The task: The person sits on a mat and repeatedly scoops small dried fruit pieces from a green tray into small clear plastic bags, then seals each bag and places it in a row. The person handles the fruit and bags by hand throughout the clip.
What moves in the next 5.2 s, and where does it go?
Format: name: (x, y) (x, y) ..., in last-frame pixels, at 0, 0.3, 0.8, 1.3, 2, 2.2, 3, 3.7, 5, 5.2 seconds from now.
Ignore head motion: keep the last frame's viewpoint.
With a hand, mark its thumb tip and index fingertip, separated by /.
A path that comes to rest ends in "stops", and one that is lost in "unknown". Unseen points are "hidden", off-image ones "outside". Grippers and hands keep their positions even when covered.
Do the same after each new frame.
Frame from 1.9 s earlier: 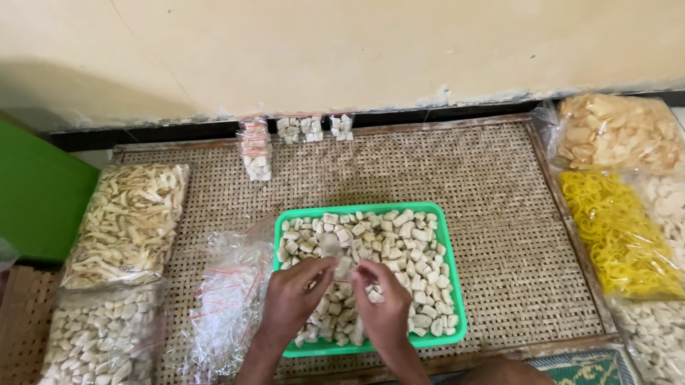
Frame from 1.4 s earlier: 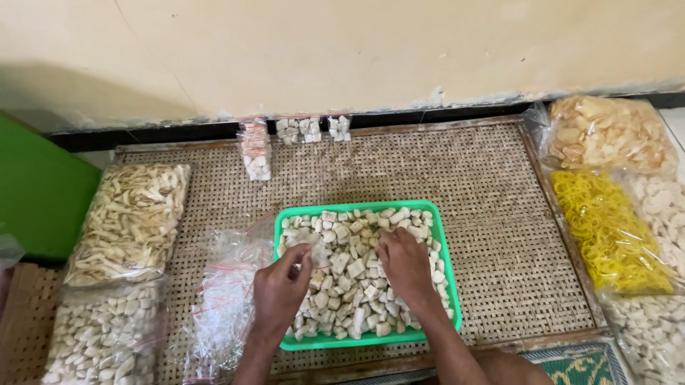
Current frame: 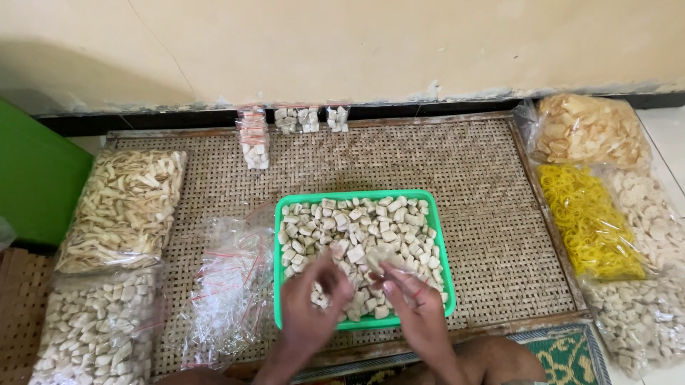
small clear zip bag: (385, 263) (376, 266) (370, 268) (308, 235) (309, 242) (315, 248) (339, 274) (344, 276) (335, 263) (330, 257)
pale dried fruit piece: hidden hidden hidden hidden hidden (351, 270) (344, 271) (330, 270) (319, 258) hidden
left hand: (349, 281)/(340, 253) (360, 275)/(367, 268) (365, 278)/(365, 268) (298, 248)/(292, 242) (294, 250)/(293, 252) (303, 255)/(311, 235) (337, 283)/(344, 259) (334, 272)/(352, 263) (324, 260)/(335, 253) (317, 254)/(326, 248)
right hand: (384, 285)/(375, 266) (377, 286)/(361, 276) (384, 288)/(378, 261) (404, 270)/(398, 259) (356, 281)/(358, 275) (359, 281)/(361, 273) (354, 280)/(352, 266) (356, 281)/(345, 268) (354, 266)/(344, 263) (356, 264)/(346, 251)

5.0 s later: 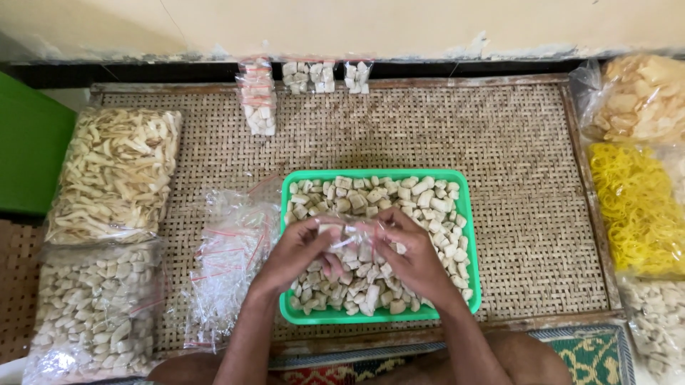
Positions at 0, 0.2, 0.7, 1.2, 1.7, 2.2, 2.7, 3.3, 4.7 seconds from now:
small clear zip bag: (348, 236) (342, 230) (306, 208) (303, 207) (308, 206) (314, 205) (314, 205) (318, 205) (335, 228)
left hand: (336, 233)/(348, 225) (328, 226)/(339, 218) (291, 208)/(303, 203) (284, 205)/(299, 201) (289, 203)/(302, 199) (295, 203)/(302, 206) (296, 203)/(302, 205) (298, 202)/(306, 204) (317, 221)/(328, 222)
right hand: (369, 241)/(358, 237) (371, 238)/(361, 224) (374, 259)/(370, 248) (333, 298)/(331, 279) (312, 303)/(314, 283) (301, 309)/(300, 289) (320, 314)/(317, 303) (335, 283)/(332, 267) (409, 267)/(405, 257)

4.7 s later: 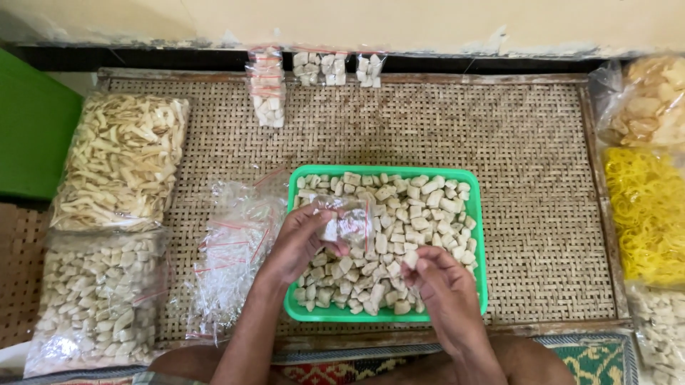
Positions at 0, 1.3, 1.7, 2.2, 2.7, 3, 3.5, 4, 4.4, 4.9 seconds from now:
small clear zip bag: (348, 222) (370, 244) (376, 251) (375, 258) (368, 262) (369, 266) (371, 260) (365, 258) (365, 243) (332, 206)
pale dried fruit piece: (411, 259) (384, 248) (392, 245) (387, 245) (382, 245) (384, 250) (359, 243) (348, 238) (348, 224) (310, 196)
left hand: (330, 214)/(341, 217) (376, 249)/(378, 235) (370, 241)/(384, 240) (374, 247)/(381, 242) (370, 251)/(346, 274) (371, 257)/(356, 279) (370, 252)/(383, 239) (367, 249)/(377, 240) (356, 227)/(362, 227) (313, 202)/(326, 199)
right hand: (420, 264)/(416, 255) (390, 265)/(397, 245) (397, 258)/(409, 246) (390, 259)/(399, 250) (384, 257)/(395, 253) (384, 268)/(397, 261) (389, 260)/(377, 250) (384, 262)/(376, 273) (389, 257)/(375, 235) (404, 246)/(398, 233)

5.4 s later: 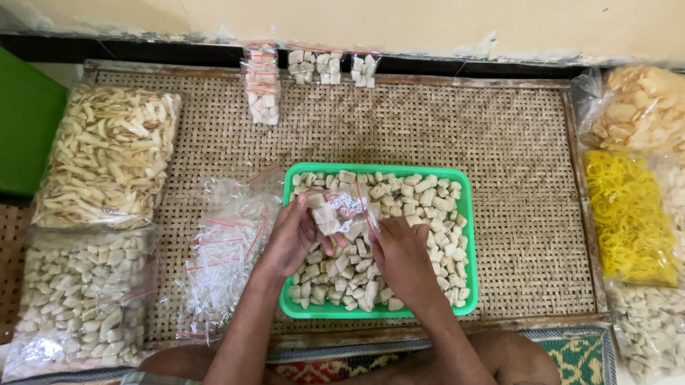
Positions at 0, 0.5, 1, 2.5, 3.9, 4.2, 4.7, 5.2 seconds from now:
small clear zip bag: (340, 211) (341, 213) (341, 212) (356, 226) (373, 236) (364, 233) (314, 193) (321, 199)
pale dried fruit piece: hidden hidden (392, 221) (373, 227) (374, 248) (354, 231) (323, 205) (331, 211)
left hand: (300, 195)/(331, 197) (306, 200)/(330, 198) (312, 202)/(333, 199) (356, 229)/(358, 212) (373, 260)/(375, 224) (368, 260)/(367, 231) (321, 207)/(313, 186) (330, 218)/(321, 192)
right hand: (372, 242)/(373, 240) (365, 247)/(365, 240) (402, 231)/(404, 213) (387, 237)/(383, 223) (388, 261)/(382, 242) (383, 250)/(382, 257) (379, 228)/(363, 214) (378, 231)/(377, 220)

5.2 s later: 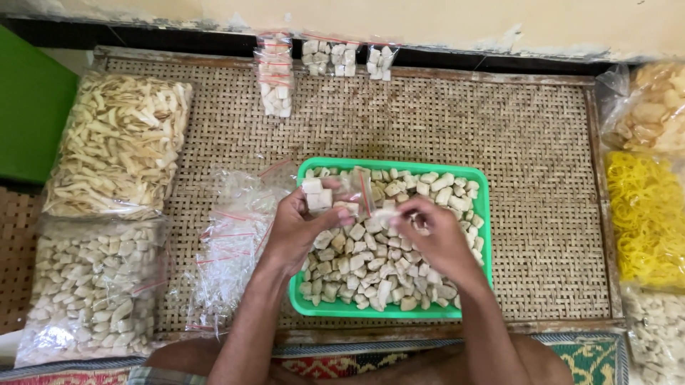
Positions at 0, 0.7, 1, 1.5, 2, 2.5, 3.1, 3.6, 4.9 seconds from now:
small clear zip bag: (336, 195) (358, 208) (361, 216) (339, 199) (330, 193) (330, 194) (340, 207) (355, 215) (355, 225)
pale dried fruit piece: (384, 216) (375, 208) (369, 211) hidden hidden hidden hidden hidden hidden
pale dried fruit piece: hidden hidden hidden hidden hidden hidden (416, 243) (396, 211) (368, 214)
left hand: (344, 214)/(335, 187) (364, 233)/(355, 205) (368, 228)/(365, 207) (349, 203)/(346, 189) (336, 197)/(333, 183) (335, 198)/(334, 184) (346, 210)/(347, 197) (357, 218)/(358, 203) (372, 216)/(372, 205)
right hand: (392, 229)/(392, 218) (393, 211)/(387, 211) (389, 217)/(385, 221) (427, 207)/(420, 196) (391, 253)/(385, 239) (419, 297)/(385, 285) (429, 253)/(424, 239) (403, 224)/(406, 209) (379, 224)/(381, 213)

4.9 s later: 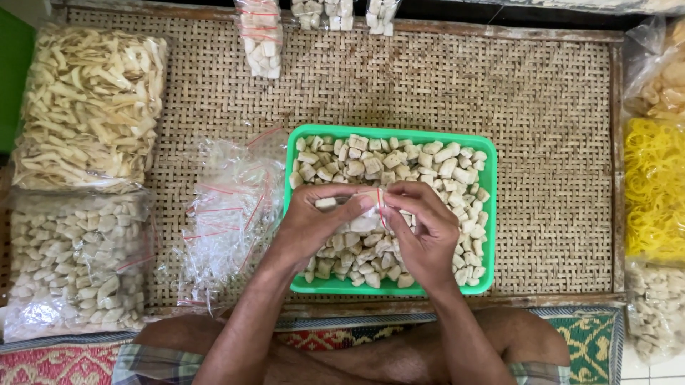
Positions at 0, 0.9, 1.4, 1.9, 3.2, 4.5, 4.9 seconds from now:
small clear zip bag: (354, 210) (362, 220) (365, 215) (366, 221) (351, 192) (285, 58) (285, 55)
left hand: (373, 201)/(374, 188) (373, 217)/(383, 196) (379, 245)/(381, 183) (376, 224)/(386, 193) (342, 171)/(347, 161) (279, 84)/(269, 83) (287, 85)/(270, 79)
right hand: (381, 208)/(384, 196) (388, 220)/(388, 195) (394, 212)/(389, 200) (388, 212)/(390, 202) (368, 172)/(361, 165) (296, 54)/(301, 56) (288, 52)/(289, 31)

